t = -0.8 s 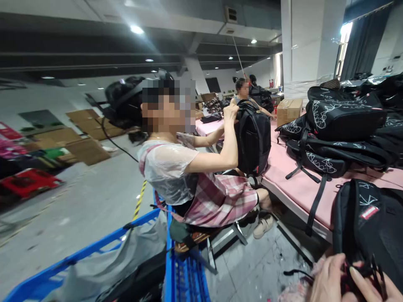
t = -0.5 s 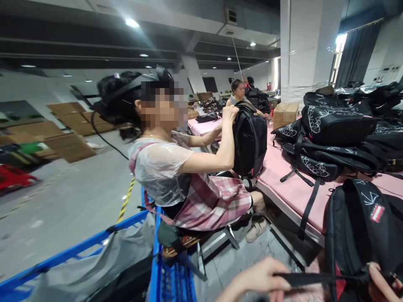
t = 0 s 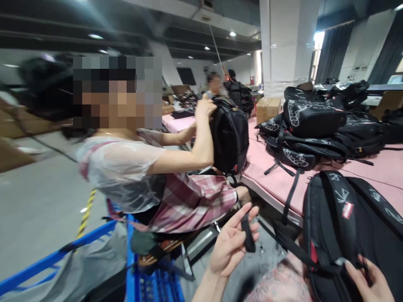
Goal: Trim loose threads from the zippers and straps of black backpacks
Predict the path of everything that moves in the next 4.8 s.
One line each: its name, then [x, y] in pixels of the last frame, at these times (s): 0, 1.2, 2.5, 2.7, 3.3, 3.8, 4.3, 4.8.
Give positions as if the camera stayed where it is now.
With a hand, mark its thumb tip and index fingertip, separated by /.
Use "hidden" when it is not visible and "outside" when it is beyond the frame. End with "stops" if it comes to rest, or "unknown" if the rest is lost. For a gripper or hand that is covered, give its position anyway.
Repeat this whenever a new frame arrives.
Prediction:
black backpack with white line pattern: [353, 231] [374, 241] [377, 243] [378, 243] [371, 244] [373, 247] stops
black thread snips with red ribbon: [365, 272] [334, 267] [331, 276] [331, 279] [385, 289] [320, 242] [318, 242] [323, 245]
left hand: [245, 235]/[245, 209] [312, 275]/[311, 236] [318, 275]/[315, 296] [316, 278]/[310, 299] [332, 260]/[328, 252] [308, 226]/[305, 229] [302, 237]/[305, 233] [306, 240]/[307, 239]
right hand: [347, 262]/[352, 255] [345, 276]/[336, 268] [343, 284]/[333, 280] [343, 285]/[334, 284] [375, 283]/[370, 289] [314, 239]/[307, 235] [310, 239]/[307, 236] [314, 244]/[313, 244]

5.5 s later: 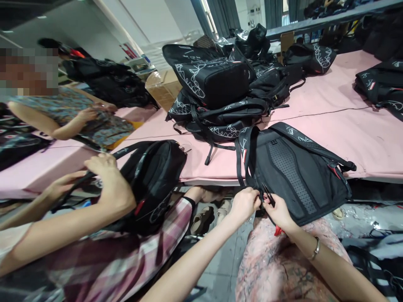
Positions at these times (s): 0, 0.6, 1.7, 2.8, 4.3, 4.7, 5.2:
black backpack with white line pattern: [297, 174] [296, 175] [296, 174] [297, 173] [294, 180] [290, 181] [287, 181]
black thread snips with red ribbon: [269, 197] [278, 202] [281, 201] [279, 210] [276, 207] [273, 207] [268, 194]
left hand: [257, 200]/[262, 200] [264, 206]/[261, 215] [271, 214]/[269, 212] [273, 213]/[271, 212] [254, 237]/[259, 232] [254, 199]/[252, 191] [244, 198]/[248, 192]
right hand: [266, 203]/[263, 198] [271, 208]/[269, 205] [273, 205]/[272, 202] [285, 209]/[280, 210] [266, 211]/[274, 214] [269, 210]/[268, 202] [271, 198]/[266, 194]

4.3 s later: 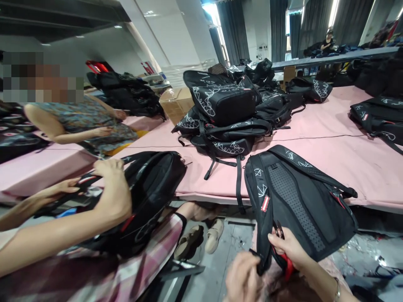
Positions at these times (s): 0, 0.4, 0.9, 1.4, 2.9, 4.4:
black backpack with white line pattern: [297, 203] [293, 204] [290, 204] [292, 204] [288, 202] [276, 196]
black thread snips with red ribbon: [278, 232] [275, 232] [270, 217] [267, 213] [270, 206] [266, 199]
left hand: [253, 267]/[260, 260] [256, 222]/[253, 212] [246, 220]/[250, 213] [253, 220]/[254, 211] [254, 205]/[256, 198] [246, 202]/[252, 197]
right hand: [268, 235]/[276, 240] [270, 234]/[269, 226] [273, 221]/[268, 216] [273, 217]/[267, 213] [267, 205]/[269, 208] [262, 200]/[263, 203]

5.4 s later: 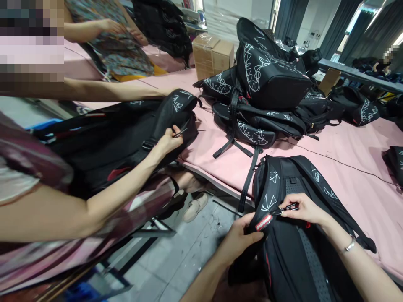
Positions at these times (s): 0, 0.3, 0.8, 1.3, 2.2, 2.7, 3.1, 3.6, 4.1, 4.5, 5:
black backpack with white line pattern: [305, 235] [306, 232] [304, 234] [303, 234] [310, 239] [314, 242] [311, 244] [295, 224] [296, 218] [313, 245] [308, 235]
black thread snips with red ribbon: [290, 207] [288, 203] [282, 206] [285, 204] [287, 201] [288, 204] [287, 205] [285, 210] [285, 216] [293, 201] [293, 205]
left hand: [265, 235]/[268, 216] [263, 236]/[267, 217] [265, 235]/[269, 216] [266, 233]/[268, 213] [271, 236]/[272, 218] [272, 237]/[274, 218] [271, 238]/[273, 221] [271, 243]/[272, 227] [275, 243]/[273, 224] [260, 210]/[262, 216] [254, 209]/[250, 188]
right hand: [281, 216]/[281, 211] [282, 212]/[282, 207] [277, 218]/[276, 211] [277, 216]/[278, 210] [282, 214]/[281, 208] [282, 218]/[280, 211] [280, 221]/[279, 214] [279, 222]/[281, 217] [273, 224]/[277, 222] [289, 203]/[286, 197] [295, 207]/[294, 203]

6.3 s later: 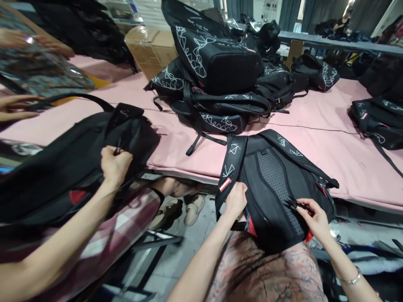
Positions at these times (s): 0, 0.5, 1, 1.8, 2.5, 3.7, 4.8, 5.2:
black backpack with white line pattern: [276, 190] [275, 191] [277, 189] [265, 183] [267, 184] [273, 183] [265, 182] [268, 183]
black thread snips with red ribbon: [298, 206] [345, 187] [355, 194] [309, 222] [303, 214] [302, 210] [287, 249] [296, 208]
right hand: [298, 208]/[297, 202] [338, 185]/[343, 179] [339, 194]/[337, 189] [290, 232]/[291, 221] [301, 221]/[299, 209] [309, 208]/[306, 210] [289, 247]/[282, 226] [301, 211]/[296, 206]

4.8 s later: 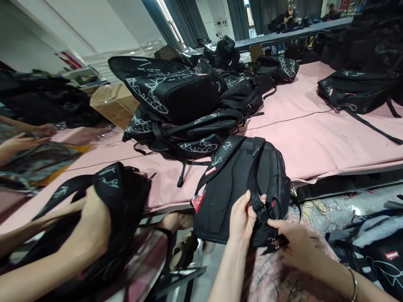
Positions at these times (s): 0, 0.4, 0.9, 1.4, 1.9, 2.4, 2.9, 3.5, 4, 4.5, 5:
black thread snips with red ribbon: [277, 243] [276, 202] [273, 206] [282, 233] [275, 213] [273, 221] [285, 212] [288, 217] [286, 215] [283, 213] [282, 220]
left hand: [252, 191]/[252, 195] [257, 194]/[257, 198] [259, 194]/[258, 200] [245, 186]/[249, 187] [258, 213]/[255, 202] [260, 210]/[263, 217] [265, 212]/[259, 223] [267, 214]/[267, 217] [269, 217]/[270, 218] [269, 217]/[271, 220] [264, 208]/[256, 223]
right hand: [281, 240]/[268, 224] [280, 204]/[276, 200] [280, 205]/[277, 207] [277, 225]/[270, 215] [264, 212]/[269, 217] [266, 221]/[268, 221] [270, 219]/[273, 216] [288, 220]/[282, 218] [288, 217]/[284, 217] [285, 213]/[282, 215] [291, 225]/[284, 216]

